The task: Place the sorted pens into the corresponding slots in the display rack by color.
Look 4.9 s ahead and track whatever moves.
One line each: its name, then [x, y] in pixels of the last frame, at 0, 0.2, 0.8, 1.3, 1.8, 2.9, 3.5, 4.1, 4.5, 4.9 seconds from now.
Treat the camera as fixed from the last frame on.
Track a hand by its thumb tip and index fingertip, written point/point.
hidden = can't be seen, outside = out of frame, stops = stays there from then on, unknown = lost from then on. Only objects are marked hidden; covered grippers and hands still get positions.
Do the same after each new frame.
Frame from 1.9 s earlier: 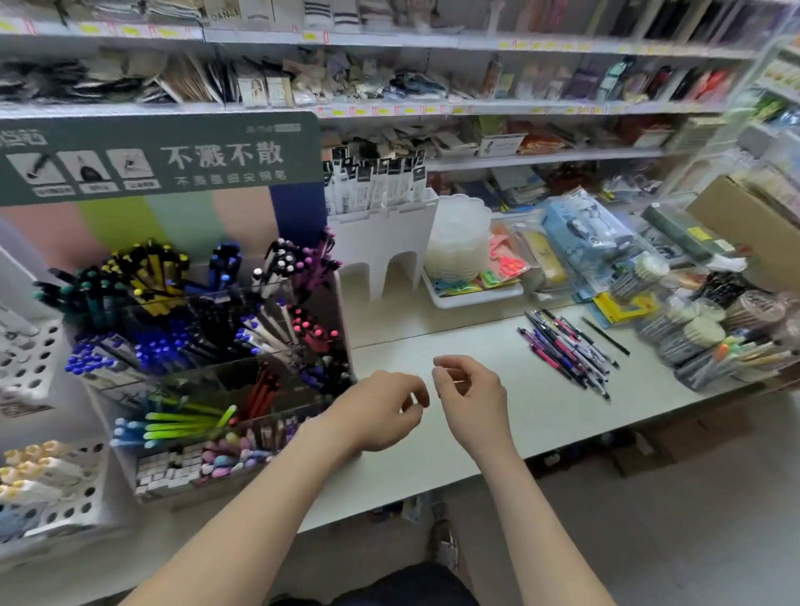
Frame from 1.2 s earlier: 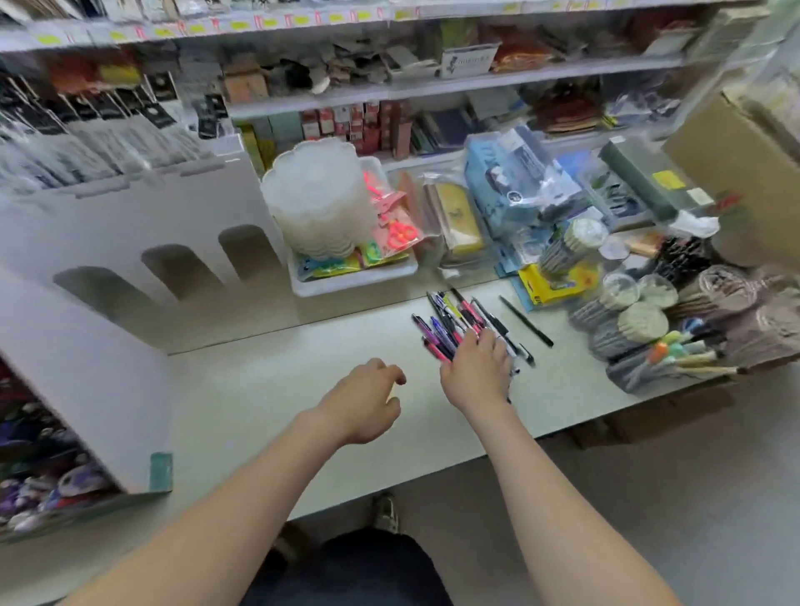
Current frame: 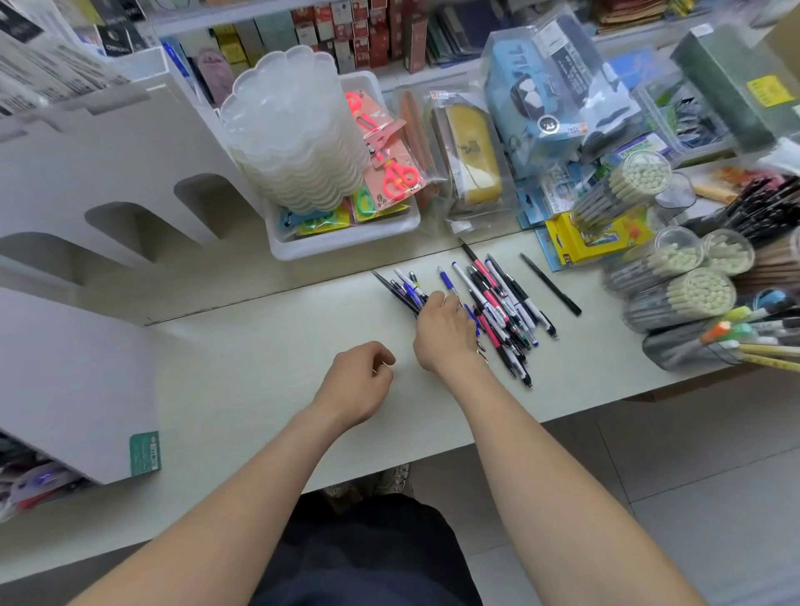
bunch of assorted pens: [416, 295] [423, 287] [357, 319] [323, 329] [329, 388] [316, 394] [326, 396] [325, 394] [313, 403] [293, 388]
purple pen with black grip: hidden hidden hidden [393, 413] [393, 413] [385, 411] [411, 323] [418, 296] [391, 324] hidden
purple pen with black grip: hidden [414, 306] [445, 316] [445, 316] [445, 316] [445, 316] [445, 316] [412, 296] [387, 327] hidden
pink and black pen: hidden [417, 342] [417, 342] [417, 342] [417, 342] [417, 342] [412, 321] [408, 302] [384, 330] [309, 338]
yellow and black pen: hidden [439, 281] [437, 297] [437, 297] [437, 297] [437, 297] [437, 297] [416, 305] [403, 310] [298, 323]
blue pen: hidden hidden [342, 315] [313, 335] [321, 340] [298, 349] [310, 362] [307, 361] [294, 365] [263, 355]
white pen with black grip: hidden hidden hidden [355, 343] [341, 432] [332, 440] [341, 455] [347, 451] [342, 457] [324, 451]
slim black pens: hidden hidden [349, 302] [326, 324] [405, 303] [318, 347] [324, 338] [316, 336] [300, 341] hidden
left hand: [379, 367]/[391, 363] [380, 357]/[394, 355] [383, 305]/[396, 324] [314, 301]/[332, 307] [362, 315]/[360, 349] [326, 359]/[337, 353] [338, 347]/[352, 358] [337, 347]/[345, 358] [331, 348]/[323, 369] [321, 326]/[318, 353]
right hand: [430, 333]/[439, 308] [444, 318]/[449, 298] [364, 344]/[386, 289] [352, 376]/[360, 297] [385, 261]/[374, 256] [401, 403]/[398, 401] [429, 347]/[430, 335] [442, 318]/[452, 300] [420, 333]/[427, 322] [315, 366]/[325, 357]

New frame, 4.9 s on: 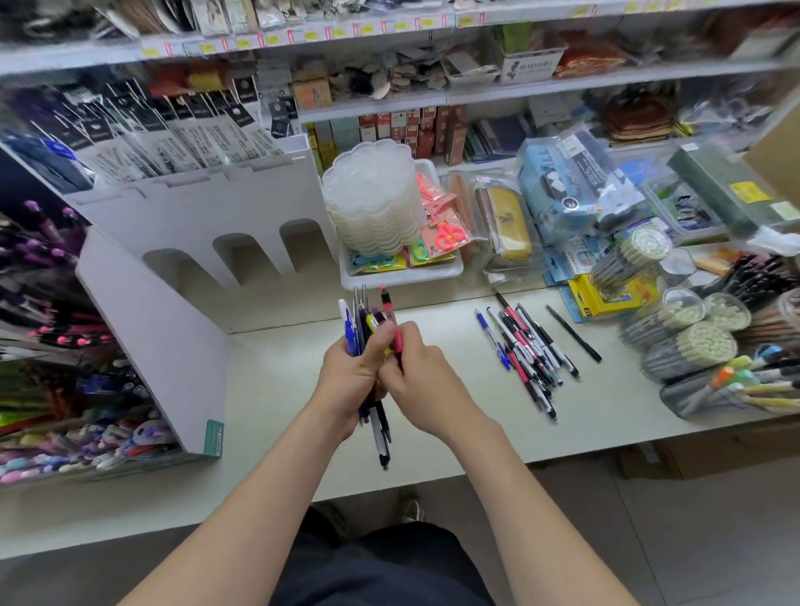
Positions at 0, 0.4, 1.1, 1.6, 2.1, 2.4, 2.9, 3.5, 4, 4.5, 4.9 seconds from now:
bunch of assorted pens: [370, 369] [361, 353] [203, 349] [12, 380] [2, 407] [51, 412] [61, 409] outside outside outside outside
pink and black pen: [392, 325] [357, 312] [102, 367] outside outside outside outside hidden hidden hidden hidden
yellow and black pen: [372, 325] [343, 305] [165, 303] outside [29, 401] [53, 411] [60, 400] hidden hidden hidden hidden
blue pen: [351, 340] [336, 319] [159, 317] outside outside [25, 403] [30, 396] outside outside outside outside
white pen with black grip: [379, 437] [376, 425] [287, 412] [202, 450] [115, 490] [234, 454] [198, 368] outside hidden hidden hidden
white pens with blue clips: hidden hidden hidden outside [16, 360] [63, 366] [68, 358] outside outside outside outside
left hand: [400, 319]/[388, 347] [391, 310]/[383, 335] [223, 299]/[223, 317] [10, 390]/[1, 359] [27, 410]/[44, 403] [76, 411]/[100, 406] [83, 400]/[106, 401] outside outside outside outside
right hand: [387, 354]/[395, 350] [375, 350]/[395, 273] [260, 336]/[227, 349] [111, 416]/[53, 414] [140, 410]/[106, 405] [252, 443]/[256, 435] [207, 393]/[211, 378] outside outside outside outside

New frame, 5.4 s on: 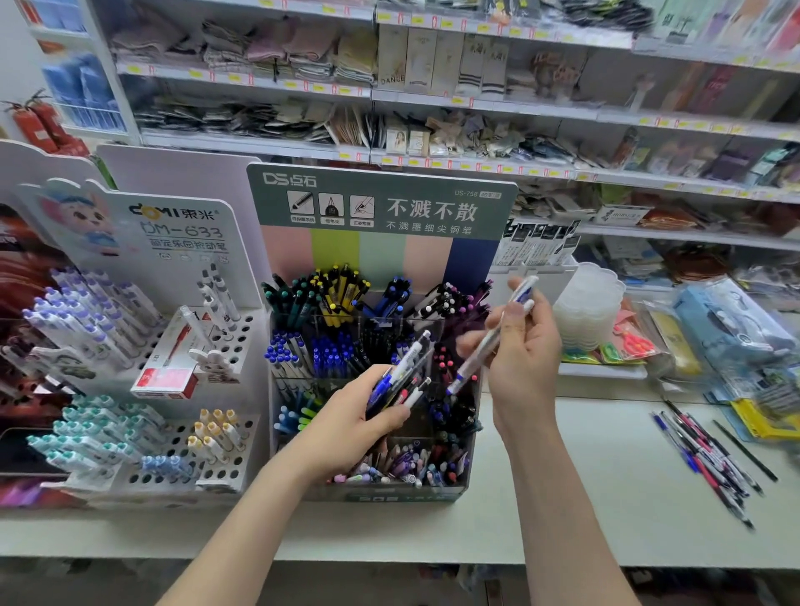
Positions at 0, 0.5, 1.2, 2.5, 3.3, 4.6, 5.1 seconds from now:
bunch of assorted pens: [400, 385] [372, 369] [374, 372] [392, 384] [363, 374] [362, 396] [347, 412]
yellow and black pen: hidden hidden hidden [392, 390] [360, 360] [362, 395] [342, 405]
blue pen: [379, 391] [354, 380] [356, 381] [374, 379] [341, 361] [349, 382] [327, 398]
white pen with black grip: hidden hidden hidden hidden hidden [399, 408] [374, 411]
white pens with blue clips: [492, 336] [430, 352] [420, 352] hidden [415, 366] stops
slim black pens: hidden hidden hidden hidden [371, 331] [405, 344] [456, 330]
left hand: [407, 406]/[412, 380] [383, 391]/[383, 359] [386, 389]/[386, 364] [416, 399]/[411, 393] [382, 358]/[384, 371] [391, 410]/[382, 410] [365, 411]/[373, 407]
right hand: [514, 304]/[503, 291] [458, 369]/[448, 365] [448, 360]/[438, 353] [414, 313]/[404, 335] [443, 314]/[444, 281] [373, 356]/[368, 356] [487, 312]/[474, 314]

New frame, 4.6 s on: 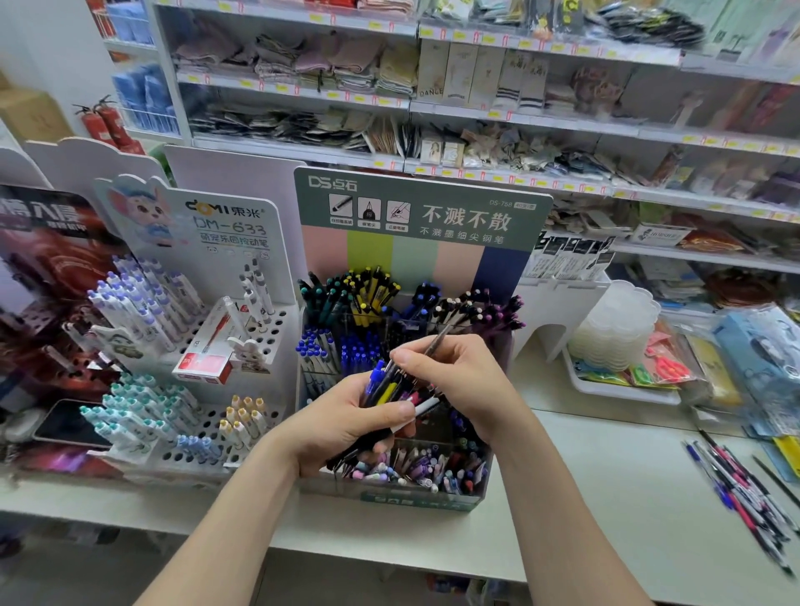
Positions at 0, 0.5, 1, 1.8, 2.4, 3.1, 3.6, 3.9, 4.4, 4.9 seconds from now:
bunch of assorted pens: [388, 394] [371, 408] [344, 382] [354, 371] [376, 373] [392, 367] [397, 375] [407, 367] [421, 351] [437, 349]
purple pen with black grip: hidden hidden hidden hidden [395, 372] [407, 357] [412, 382] [418, 391] [543, 299] [515, 298]
purple pen with black grip: hidden hidden hidden hidden hidden hidden [407, 373] [419, 385] [543, 304] [514, 303]
pink and black pen: hidden hidden [349, 374] [357, 362] [374, 352] [392, 348] [406, 345] [414, 343] [427, 332] hidden
yellow and black pen: [388, 392] [367, 401] [341, 380] hidden hidden [388, 375] [394, 390] hidden hidden hidden
blue pen: [375, 379] [353, 393] [325, 376] [337, 364] [362, 359] [371, 346] [382, 351] [396, 351] [417, 337] [431, 334]
white pen with black grip: [422, 407] [398, 409] [362, 369] [369, 352] [462, 322] [452, 321] hidden hidden hidden hidden
slim black pens: [431, 346] [483, 336] [417, 338] hidden hidden hidden hidden hidden hidden hidden
left hand: [415, 409]/[405, 408] [388, 409]/[396, 406] [373, 382]/[363, 392] [378, 365]/[377, 375] [391, 351]/[405, 372] [392, 330]/[419, 344] [407, 342]/[417, 379] [427, 344]/[434, 369] [440, 330]/[442, 355] [455, 327]/[457, 349]
right hand: [400, 355]/[395, 355] [515, 321]/[502, 322] [419, 340]/[417, 333] [422, 353]/[417, 340] [501, 317]/[496, 305] [451, 318]/[444, 317] [434, 355]/[425, 345] [438, 358]/[425, 367] [579, 293]/[573, 283] [504, 311]/[514, 283]

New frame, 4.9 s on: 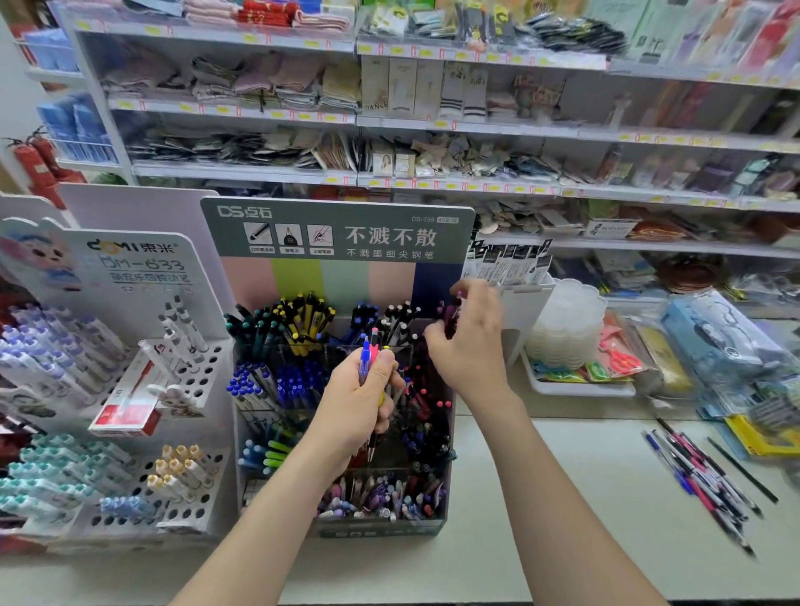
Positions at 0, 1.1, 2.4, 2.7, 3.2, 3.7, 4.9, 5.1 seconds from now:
bunch of assorted pens: [372, 375] [360, 403] [375, 423] [382, 418] [341, 395] [349, 387] [369, 382] [365, 385]
pink and black pen: hidden [358, 391] [396, 423] [401, 417] [435, 412] [446, 407] [429, 382] hidden
yellow and black pen: hidden hidden [369, 445] [360, 426] [346, 395] [354, 387] [370, 394] [366, 395]
blue pen: [365, 360] hidden [373, 399] [380, 402] [336, 383] [345, 372] [368, 362] [363, 362]
left hand: [388, 350]/[395, 372] [347, 348]/[381, 384] [384, 408]/[395, 401] [391, 415]/[398, 413] [368, 382]/[380, 403] [383, 382]/[390, 395] [366, 381]/[376, 375] [365, 377]/[374, 371]
right hand: [443, 326]/[449, 297] [434, 334]/[433, 301] [402, 392]/[393, 410] [409, 386]/[394, 386] [461, 390]/[447, 384] [471, 383]/[456, 376] [431, 377]/[423, 368] [429, 370]/[428, 361]

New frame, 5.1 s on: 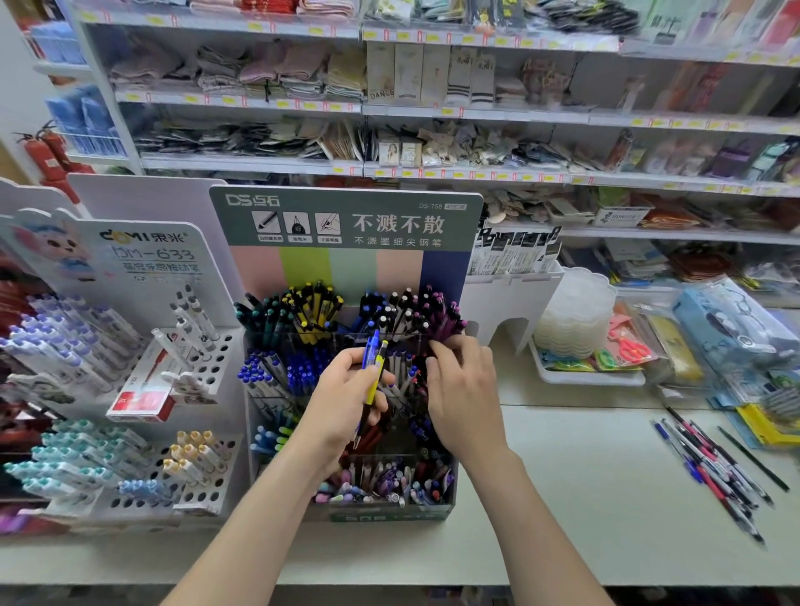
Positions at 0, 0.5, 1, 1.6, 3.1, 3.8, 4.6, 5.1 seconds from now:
yellow and black pen: [374, 382] [301, 382] [286, 381] [288, 387] [293, 366] [306, 313] hidden hidden
blue pen: [371, 350] [386, 335] [329, 352] [328, 329] hidden hidden hidden hidden
left hand: [373, 365]/[381, 359] [314, 383]/[313, 384] [301, 380]/[289, 358] [306, 387]/[301, 350] [277, 368]/[286, 371] [310, 322]/[301, 317] [310, 347]/[305, 344] [507, 450]/[518, 458]
right hand: [436, 358]/[436, 349] [420, 319]/[412, 314] [329, 352]/[324, 344] [348, 313]/[342, 303] [305, 341]/[296, 340] [318, 295]/[324, 289] [343, 329]/[328, 313] [540, 469]/[523, 457]

